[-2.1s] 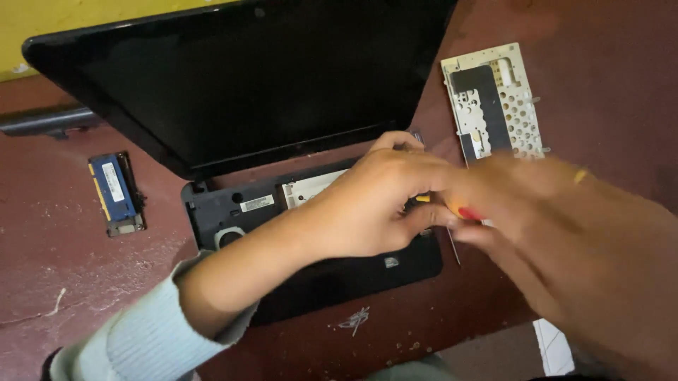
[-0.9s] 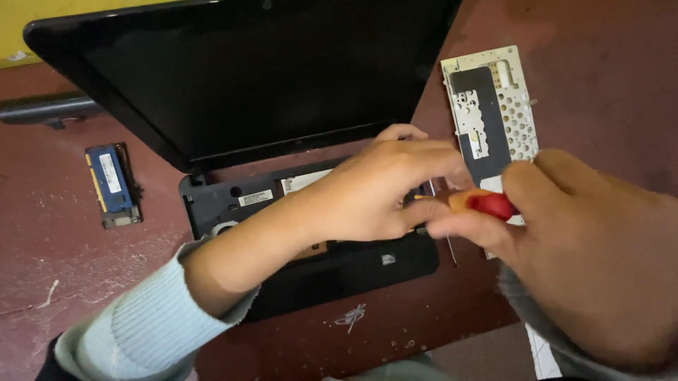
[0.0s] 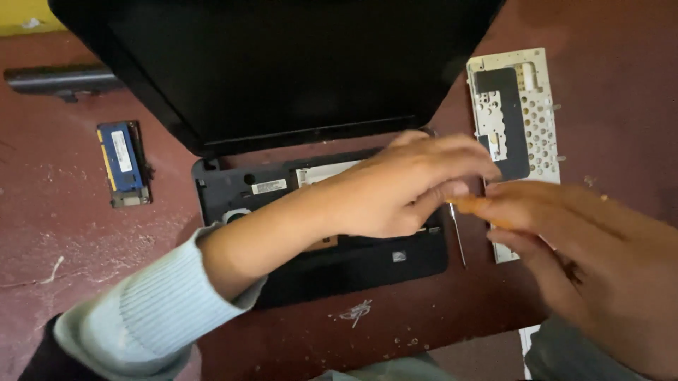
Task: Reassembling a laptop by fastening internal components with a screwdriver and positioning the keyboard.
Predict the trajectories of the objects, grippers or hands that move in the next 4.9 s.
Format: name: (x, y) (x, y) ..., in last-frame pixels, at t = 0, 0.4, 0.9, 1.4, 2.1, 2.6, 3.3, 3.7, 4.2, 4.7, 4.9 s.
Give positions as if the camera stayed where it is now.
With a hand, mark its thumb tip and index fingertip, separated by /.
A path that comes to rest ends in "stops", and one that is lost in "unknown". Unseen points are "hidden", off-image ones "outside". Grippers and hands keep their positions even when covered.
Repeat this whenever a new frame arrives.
orange screwdriver with red cap: (471, 205) (461, 202) (456, 259) (425, 250) (443, 236) (437, 239) (359, 255) (351, 259) stops
left hand: (463, 191)/(488, 188) (305, 305)/(314, 278) (287, 306)/(309, 280) (286, 302)/(306, 277) (287, 299)/(304, 277) (288, 299)/(304, 278) (322, 301)/(319, 238) (356, 288)/(391, 234) (344, 302)/(376, 233) (342, 305)/(369, 252) (351, 254)/(362, 260)
right hand: (501, 229)/(480, 201) (463, 197)/(496, 184) (454, 244)/(495, 242) (416, 235)/(456, 237) (441, 218)/(478, 224) (435, 221)/(471, 225) (364, 282)/(396, 250) (393, 296)/(378, 254) (353, 299)/(412, 264) (349, 298)/(431, 285) (376, 312)/(339, 258)

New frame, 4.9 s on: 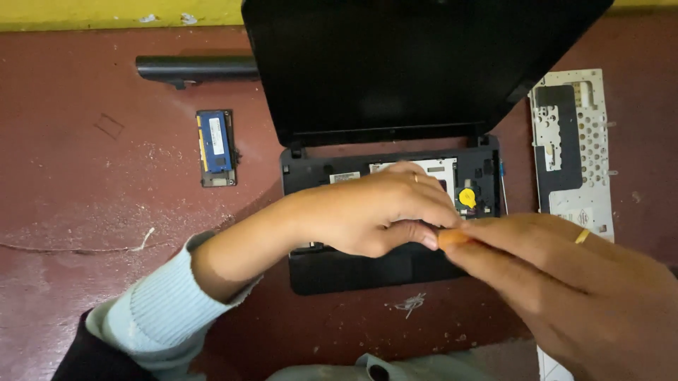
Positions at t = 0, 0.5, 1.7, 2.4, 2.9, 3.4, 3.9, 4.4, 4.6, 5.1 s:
orange screwdriver with red cap: (448, 239) (447, 247) (444, 194) (401, 203) (380, 191) (377, 189) (384, 187) (379, 192) (383, 188) (378, 192)
left hand: (440, 239)/(451, 245) (435, 250)/(431, 252) (304, 261)/(304, 222) (301, 254)/(301, 220) (375, 208)/(369, 164) (382, 244)/(398, 167) (377, 203)/(386, 181) (371, 194)/(387, 196) (371, 217)/(403, 171) (376, 220)/(409, 182)
right hand: (468, 291)/(454, 235) (486, 278)/(464, 222) (457, 181)/(494, 179) (384, 210)/(398, 210) (339, 229)/(441, 213) (345, 237)/(436, 194) (368, 254)/(401, 163) (396, 253)/(365, 181) (383, 220)/(388, 184) (397, 224)/(379, 191)

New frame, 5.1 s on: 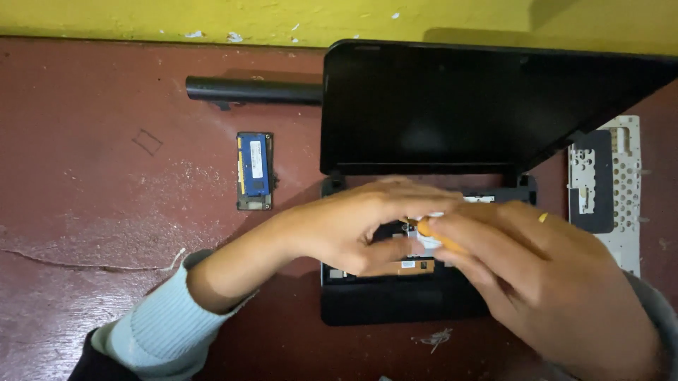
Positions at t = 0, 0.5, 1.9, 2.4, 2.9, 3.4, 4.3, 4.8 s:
orange screwdriver with red cap: (430, 228) (449, 224) (390, 248) (356, 232) (353, 237) (358, 225) (359, 226) (364, 231)
left hand: (427, 257)/(463, 221) (433, 233)/(446, 216) (323, 258)/(323, 215) (344, 236)/(368, 215) (347, 257)/(381, 207) (356, 268)/(375, 198) (356, 237)/(381, 217) (360, 245)/(378, 227)
right hand: (448, 262)/(433, 228) (423, 261)/(478, 183) (375, 255)/(406, 241) (379, 263)/(356, 236) (367, 269)/(361, 233) (336, 263)/(403, 229) (363, 250)/(345, 218) (358, 257)/(355, 214)

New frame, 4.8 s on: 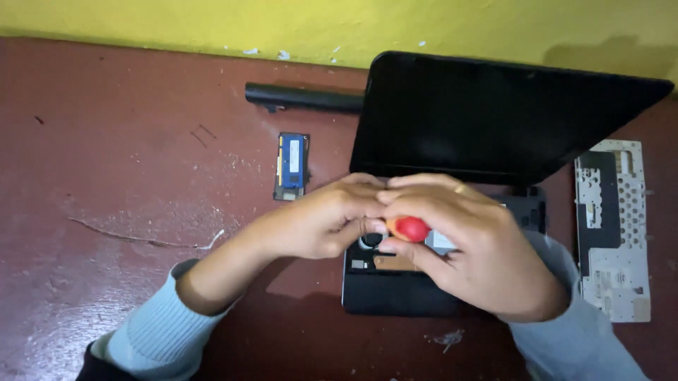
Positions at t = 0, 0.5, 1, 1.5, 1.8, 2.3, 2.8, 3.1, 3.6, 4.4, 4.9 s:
orange screwdriver with red cap: (395, 225) (475, 272) (478, 271) (454, 311) (462, 307) (476, 285) (462, 298) (421, 269) (419, 270) (423, 273) (424, 263)
left hand: (390, 238)/(406, 225) (353, 290)/(364, 229) (357, 292)/(363, 227) (381, 289)/(388, 248) (382, 287)/(390, 253) (384, 286)/(389, 247) (384, 285)/(388, 246) (394, 289)/(409, 228) (415, 293)/(450, 249) (414, 290)/(448, 257) (420, 299)/(442, 256)
right hand: (389, 247)/(389, 208) (483, 267)/(504, 257) (484, 267)/(504, 258) (454, 334)/(474, 316) (463, 326)/(487, 310) (492, 289)/(506, 283) (458, 313)/(480, 298) (416, 314)/(420, 256) (440, 293)/(441, 279) (449, 303)/(433, 278) (412, 298)/(480, 282)

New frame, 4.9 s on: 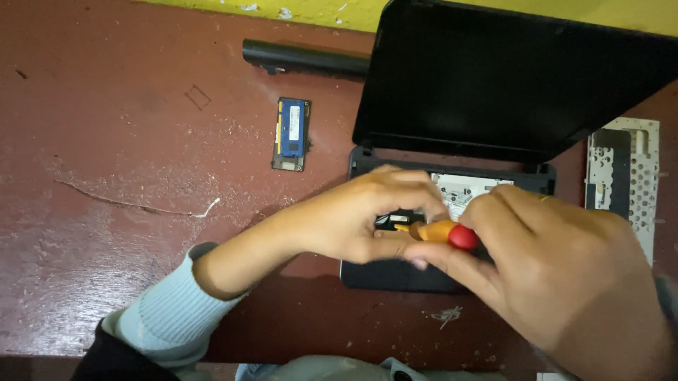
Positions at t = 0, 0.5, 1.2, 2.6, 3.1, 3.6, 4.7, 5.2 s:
orange screwdriver with red cap: (432, 232) (431, 232) (445, 258) (366, 246) (367, 247) (370, 247) hidden (660, 252)
left hand: (427, 267)/(453, 224) (399, 232)/(437, 209) (327, 224)/(356, 207) (366, 258)/(367, 239) (363, 253)/(375, 247) (367, 263)/(394, 227) (366, 270)/(386, 187) (371, 296)/(379, 179)
right hand: (418, 267)/(490, 253) (405, 231)/(461, 227) (416, 250)/(460, 243) (322, 293)/(384, 239) (390, 290)/(355, 209) (365, 278)/(405, 255) (325, 272)/(382, 276) (671, 214)/(666, 243)

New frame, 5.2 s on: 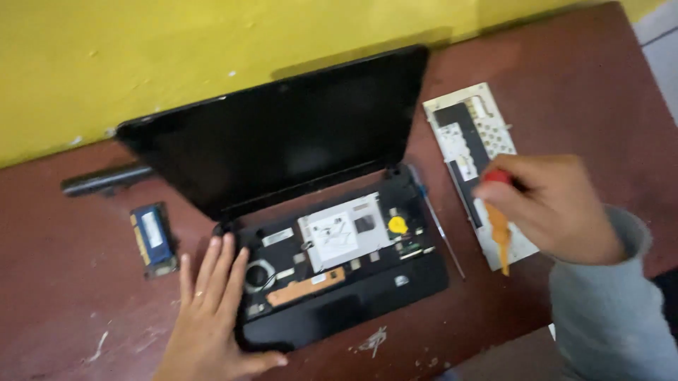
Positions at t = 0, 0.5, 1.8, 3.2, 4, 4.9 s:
orange screwdriver with red cap: (498, 220) (445, 235) stops
laptop keyboard with black keys and silver back: (479, 173) (479, 173) (408, 261) (305, 242) (334, 232) (335, 233)
left hand: (291, 361)/(244, 252) (214, 281)/(233, 272) outside (192, 294)/(200, 265) (221, 283)/(229, 255) (228, 286)/(234, 257)
right hand: (477, 190)/(500, 210) (522, 202)/(537, 178) outside/(632, 348) (414, 284)/(428, 269) (422, 244)/(418, 240) (422, 249)/(464, 282)

